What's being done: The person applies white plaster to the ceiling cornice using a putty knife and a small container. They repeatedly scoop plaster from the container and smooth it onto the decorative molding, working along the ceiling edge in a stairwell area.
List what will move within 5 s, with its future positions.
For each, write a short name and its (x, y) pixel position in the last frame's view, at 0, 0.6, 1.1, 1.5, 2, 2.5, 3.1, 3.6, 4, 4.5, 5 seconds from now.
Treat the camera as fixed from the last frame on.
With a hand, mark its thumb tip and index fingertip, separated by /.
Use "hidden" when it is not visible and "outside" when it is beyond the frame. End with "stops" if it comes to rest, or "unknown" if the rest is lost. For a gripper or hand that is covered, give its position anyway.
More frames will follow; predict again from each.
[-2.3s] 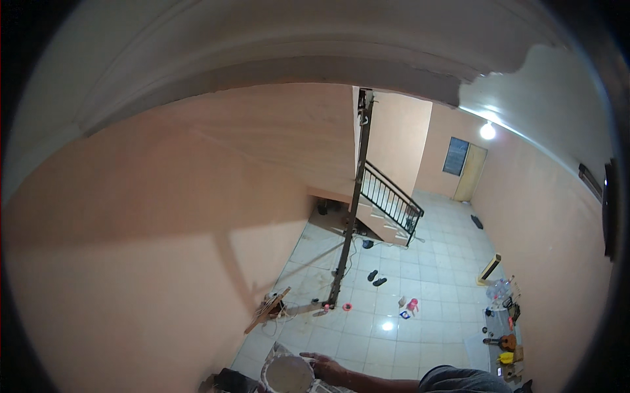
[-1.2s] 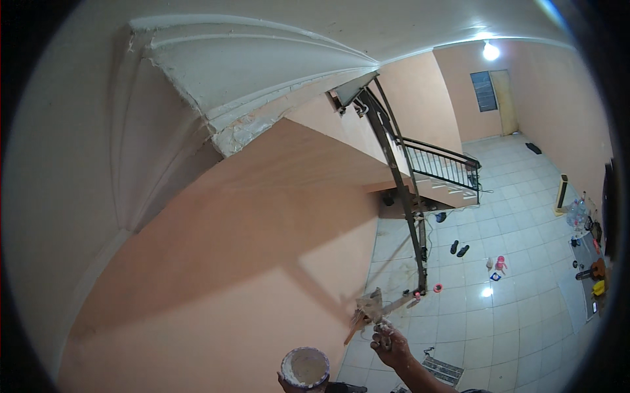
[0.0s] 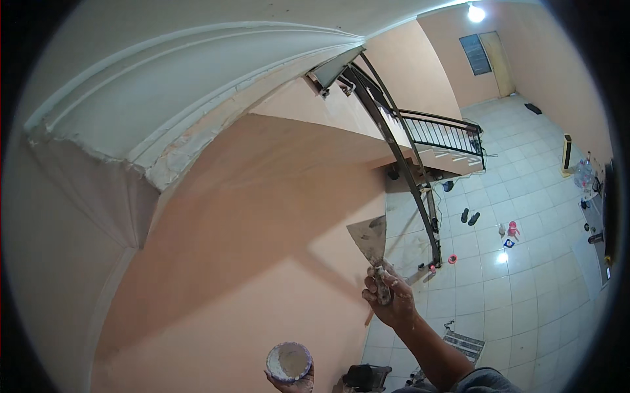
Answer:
small purple plaster container: (289, 363) (294, 365) (335, 349) (335, 349) (325, 357) (316, 358) (319, 353) (315, 356) (316, 357) (312, 355) (313, 332)
metal putty knife: (375, 259) (345, 242) (359, 339) (361, 338) (354, 354) (344, 354) (347, 349) (343, 351) (343, 351) (340, 349) (341, 328)
left hand: (264, 371)/(282, 351) (267, 372)/(287, 350) (304, 354)/(326, 334) (306, 354)/(328, 338) (298, 363)/(319, 344) (289, 366)/(310, 347) (291, 360)/(313, 341) (288, 364)/(309, 345) (290, 364)/(310, 345) (284, 361)/(303, 342) (281, 340)/(303, 322)
right hand: (388, 275)/(376, 262) (354, 263)/(346, 248) (351, 338)/(353, 328) (355, 339)/(355, 334) (322, 144)/(324, 107) (278, 111)/(272, 70) (280, 107)/(278, 65) (287, 104)/(288, 65) (280, 104)/(284, 67) (298, 143)/(300, 118) (358, 339)/(345, 329)

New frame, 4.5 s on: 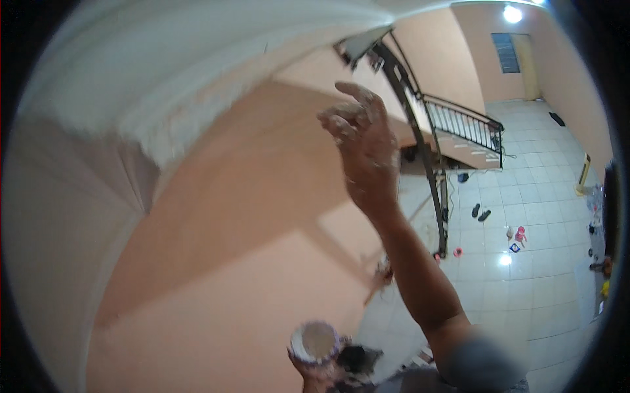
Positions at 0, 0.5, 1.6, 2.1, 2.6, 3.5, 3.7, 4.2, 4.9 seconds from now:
small purple plaster container: (315, 343) (319, 322) (335, 327) (330, 327) (319, 329) (312, 332) stops
metal putty knife: (344, 340) (349, 322) (313, 312) (313, 309) (346, 326) (339, 329) stops
left hand: (286, 347)/(308, 329) (286, 328)/(310, 310) (301, 332)/(322, 320) (299, 330)/(321, 315) (293, 334)/(312, 317) (286, 337)/(306, 319) (287, 336)/(308, 318) (287, 337)/(308, 322) (287, 340)/(307, 323)
right hand: (332, 126)/(338, 95) (365, 338)/(353, 325) (324, 351)/(320, 344) (349, 321)/(333, 318) (352, 127)/(331, 90) (304, 88)/(289, 90) (308, 78)/(288, 87) (291, 80)/(286, 70) (300, 94)/(294, 75)

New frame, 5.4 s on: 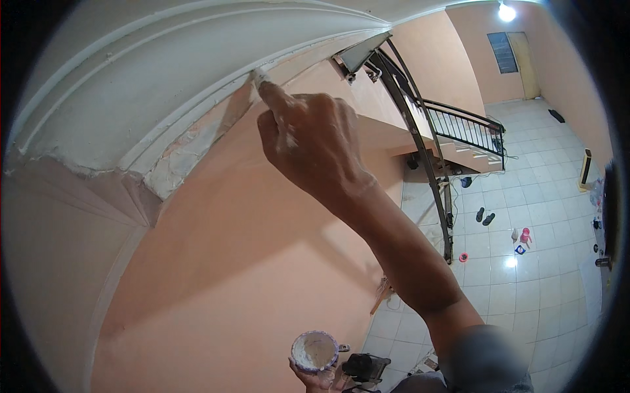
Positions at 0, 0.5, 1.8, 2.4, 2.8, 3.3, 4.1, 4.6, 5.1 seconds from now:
small purple plaster container: (314, 352) (313, 349) (330, 325) (330, 333) stops
metal putty knife: (342, 348) (341, 344) (304, 315) (304, 319) (306, 319) stops
left hand: (288, 359)/(308, 341) (285, 355)/(305, 337) (297, 333)/(320, 318) (295, 345)/(316, 328) stops
right hand: (273, 112)/(278, 83) (297, 126)/(287, 102) (360, 340)/(350, 332) (330, 353)/(320, 341) (328, 352)/(326, 351) (330, 349)/(329, 352) (320, 352)/(320, 349) (325, 353)/(326, 353) (336, 345)/(328, 349)

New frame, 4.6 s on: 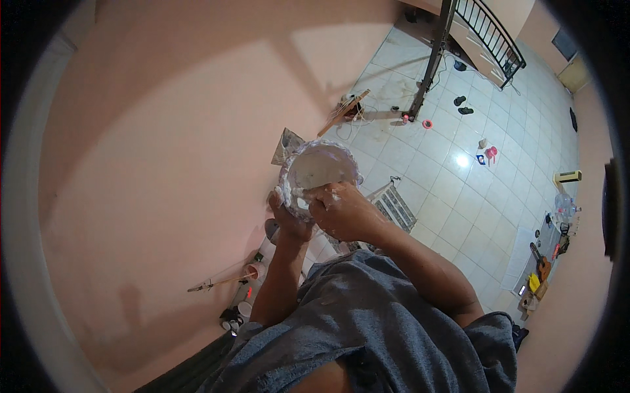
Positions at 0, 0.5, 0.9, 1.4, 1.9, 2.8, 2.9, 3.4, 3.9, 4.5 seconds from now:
small purple plaster container: (320, 178) (317, 179) (295, 180) (296, 174) (289, 171) (288, 172) (285, 173) (279, 173) (279, 172) hidden
metal putty knife: (287, 148) (283, 153) (272, 152) (334, 174) (326, 171) (325, 172) (323, 172) (315, 172) (316, 172) hidden
left hand: (268, 187)/(297, 166) (269, 186)/(298, 164) (255, 187)/(280, 154) (254, 181)/(282, 151) (251, 181)/(275, 152) (251, 178)/(279, 150) (250, 180)/(276, 151) (244, 180)/(270, 154) (244, 180)/(270, 153) unknown
right hand: (316, 209)/(314, 208) (342, 203)/(324, 205) (579, 101)/(517, 2) unknown

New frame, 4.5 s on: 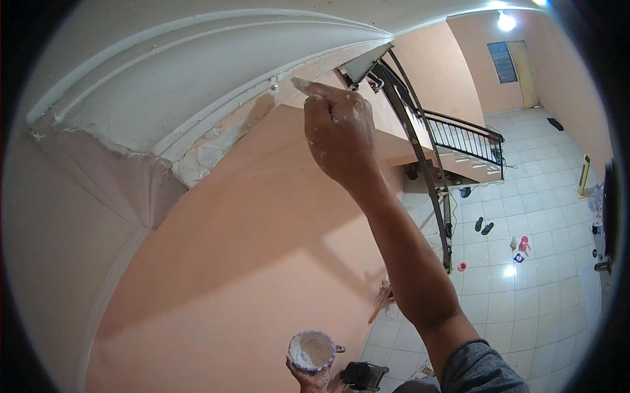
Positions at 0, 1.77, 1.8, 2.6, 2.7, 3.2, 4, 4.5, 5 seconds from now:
right hand: (305, 107)/(303, 105) (290, 111)/(283, 90) (289, 110)/(283, 91) (290, 110)/(282, 93) (284, 115)/(278, 92) (296, 127)/(279, 97) (297, 109)/(286, 89) (299, 112)/(288, 93) (309, 101)/(296, 82)

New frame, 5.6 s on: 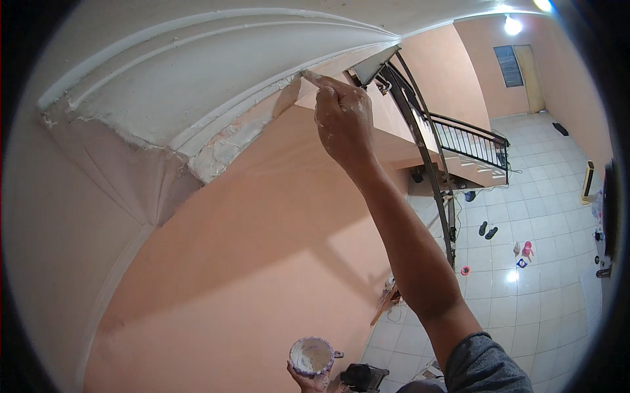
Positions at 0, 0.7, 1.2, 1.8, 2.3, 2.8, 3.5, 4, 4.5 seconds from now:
right hand: (321, 96)/(316, 96) (307, 113)/(305, 105) (322, 116)/(305, 91) (311, 107)/(293, 90) (336, 110)/(310, 89) (304, 106)/(291, 83) (310, 114)/(302, 89) (315, 107)/(309, 83) (322, 110)/(309, 86)

